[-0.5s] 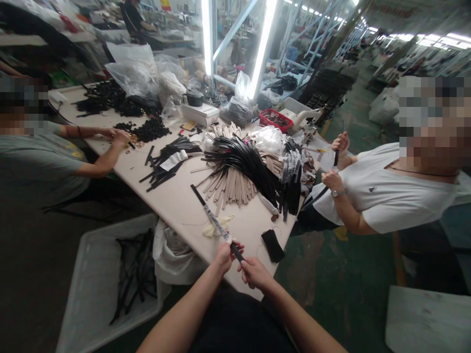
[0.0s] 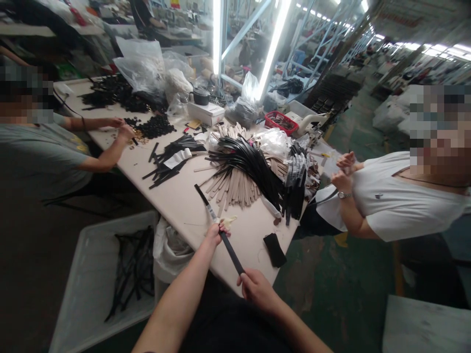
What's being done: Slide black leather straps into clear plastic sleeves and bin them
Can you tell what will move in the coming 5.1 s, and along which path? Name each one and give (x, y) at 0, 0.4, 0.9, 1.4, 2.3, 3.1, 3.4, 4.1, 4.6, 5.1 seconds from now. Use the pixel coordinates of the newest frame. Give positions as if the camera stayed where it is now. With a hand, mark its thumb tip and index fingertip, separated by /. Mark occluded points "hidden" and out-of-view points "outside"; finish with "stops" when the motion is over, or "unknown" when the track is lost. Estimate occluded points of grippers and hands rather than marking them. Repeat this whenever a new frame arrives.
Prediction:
black leather strap in clear sleeve: (223, 235) (127, 248) hidden hidden hidden hidden hidden hidden hidden hidden
black leather strap: hidden hidden hidden (260, 163) (233, 224) (260, 194) (263, 204) (263, 170) (281, 246) (257, 253)
clear plastic sleeve: hidden hidden hidden hidden (168, 231) (237, 205) (249, 206) (239, 215) (229, 224) (245, 228)
left hand: (226, 221)/(223, 221) (135, 249)/(131, 251) (193, 243)/(196, 237) (205, 240)/(208, 235) (169, 232)/(170, 231) (235, 213)/(234, 216) (244, 222)/(242, 223) (213, 258)/(208, 268) (224, 233)/(220, 234) (243, 230)/(245, 229)
right hand: (240, 274)/(238, 285) (248, 253)/(245, 252) (261, 182)/(263, 181) (261, 166)/(262, 166) (222, 203)/(223, 205) (251, 200)/(249, 201) (254, 202)/(253, 205) (262, 168)/(262, 175) (288, 217)/(274, 218) (245, 235)/(244, 239)

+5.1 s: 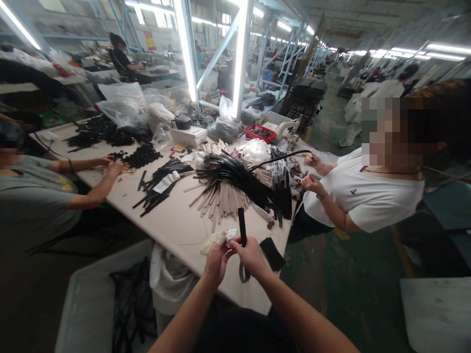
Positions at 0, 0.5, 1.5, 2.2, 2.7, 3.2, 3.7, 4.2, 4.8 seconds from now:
black leather strap: (244, 257) (238, 264) (236, 256) (233, 261) (231, 255) (230, 242) (224, 242) (224, 238) (231, 241)
clear plastic sleeve: (230, 236) (218, 234) (220, 230) (223, 252) (212, 238) (226, 239) (225, 246) (232, 245) (244, 255)
left hand: (228, 238)/(232, 237) (219, 232)/(221, 231) (224, 240)/(228, 244) (224, 246)/(227, 255) (220, 240)/(223, 251) (226, 238)/(227, 250) (221, 244)/(229, 253) (230, 240)/(237, 242) (254, 274)/(255, 278)
right hand: (231, 242)/(231, 246) (234, 252)/(231, 265) (229, 246)/(227, 259) (229, 253)/(227, 265) (229, 248)/(228, 262) (235, 249)/(233, 262) (234, 254)/(234, 266) (236, 254)/(236, 268) (232, 228)/(229, 238)

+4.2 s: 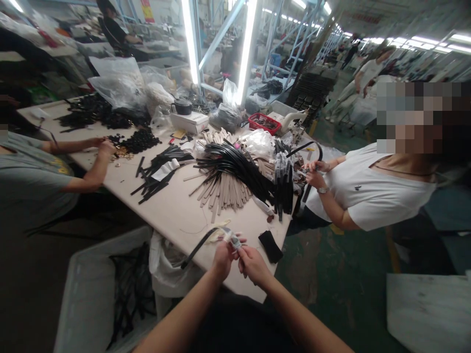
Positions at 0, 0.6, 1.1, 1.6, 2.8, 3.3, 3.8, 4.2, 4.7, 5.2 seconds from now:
black leather strap: (225, 230) (233, 234) (220, 232) (213, 242) (216, 244) (183, 259) (96, 266) hidden hidden hidden
clear plastic sleeve: (233, 238) (245, 248) (215, 226) (213, 242) (212, 241) (178, 251) (97, 269) hidden hidden hidden
black leather strap: hidden hidden hidden hidden hidden hidden hidden hidden (246, 181) (232, 182)
left hand: (232, 234)/(238, 236) (254, 268)/(255, 272) (196, 197)/(203, 193) (212, 201)/(217, 206) (226, 237)/(224, 238) (177, 234)/(179, 234) (120, 270)/(114, 271) (182, 249)/(181, 242) (174, 252)/(168, 246) (167, 238)/(166, 238)
right hand: (237, 247)/(237, 261) (234, 221)/(230, 231) (229, 245)/(224, 247) (204, 193)/(203, 197) (226, 259)/(225, 264) (212, 295)/(210, 291) (231, 246)/(229, 244) (247, 189)/(248, 187) (247, 186)/(248, 185) unknown

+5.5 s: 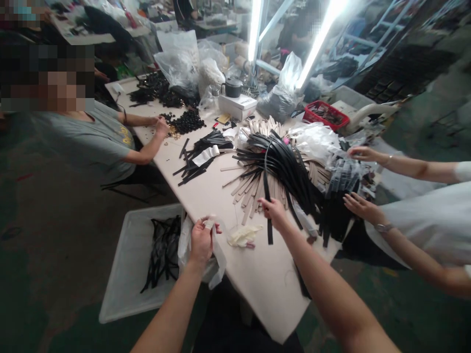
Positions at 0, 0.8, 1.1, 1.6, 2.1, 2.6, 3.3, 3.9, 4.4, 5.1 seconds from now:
black leather strap: (266, 186) (286, 292) (296, 297) (301, 296) (290, 299) (302, 300) (295, 312) (293, 311) (293, 324) (293, 323)
clear plastic sleeve: (214, 240) (248, 245) (246, 248) (278, 268) (276, 271) (273, 263) (271, 248) (270, 249) (283, 266) (277, 273)
left hand: (214, 220)/(212, 218) (229, 198)/(228, 196) (224, 200)/(221, 198) (239, 214)/(235, 213) (281, 298)/(279, 295) (269, 266)/(270, 264) (272, 246)/(275, 246) (272, 246)/(275, 246) (287, 276)/(285, 285) (278, 277)/(276, 292)
right hand: (262, 199)/(261, 203) (271, 303)/(271, 306) (285, 322)/(289, 322) (285, 298)/(287, 300) (278, 285)/(274, 284) (313, 301)/(298, 279) (298, 311)/(283, 323) (294, 305)/(283, 320) (295, 291)/(285, 306) (291, 297)/(278, 307)

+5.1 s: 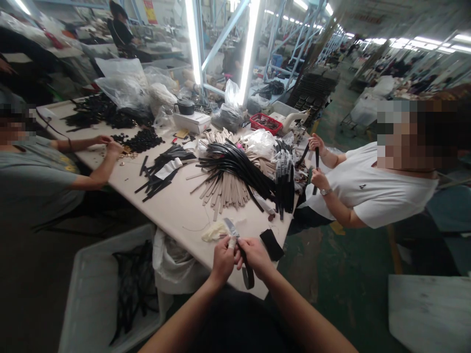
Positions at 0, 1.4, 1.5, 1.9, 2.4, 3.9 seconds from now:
black leather strap: (244, 258) (230, 235) (231, 236) (233, 234) (232, 240) (226, 241)
clear plastic sleeve: (231, 232) (227, 232) (229, 236) (235, 240) (234, 243) (228, 246)
left hand: (232, 234)/(232, 244) (235, 239)/(238, 241) (235, 239)/(239, 242) (240, 242)/(241, 239) (241, 243)/(245, 250) (226, 209)/(229, 213)
right hand: (239, 241)/(235, 254) (235, 249)/(235, 260) (237, 249)/(236, 261) (241, 250)/(238, 260) (248, 250)/(243, 255) (206, 180)/(209, 187)

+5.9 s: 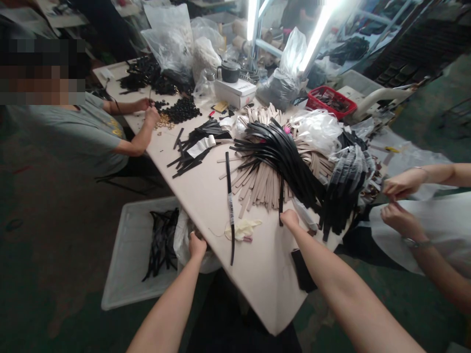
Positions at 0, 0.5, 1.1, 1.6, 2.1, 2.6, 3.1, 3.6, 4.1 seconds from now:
black leather strap: (282, 191) (272, 196) (294, 323) (270, 318) (284, 295) (272, 290) (267, 289) (266, 282) (272, 280)
clear plastic sleeve: hidden (195, 237) (255, 235) (257, 224) (264, 266) (256, 232) (252, 243) (255, 237) (248, 242)
left hand: (205, 238)/(201, 231) (200, 241)/(198, 234) (262, 254)/(259, 238) (254, 223)/(254, 216) (266, 283)/(265, 284) (263, 230)/(264, 232) (257, 245)/(264, 246) (263, 250)/(269, 258) (261, 255)/(266, 267)
right hand: (282, 215)/(285, 215) (271, 233)/(272, 219) (273, 284)/(273, 261) (268, 274)/(267, 270) (277, 242)/(276, 241) (267, 269)/(258, 274) (264, 274)/(258, 283) (265, 268)/(259, 280) (265, 270)/(260, 283)

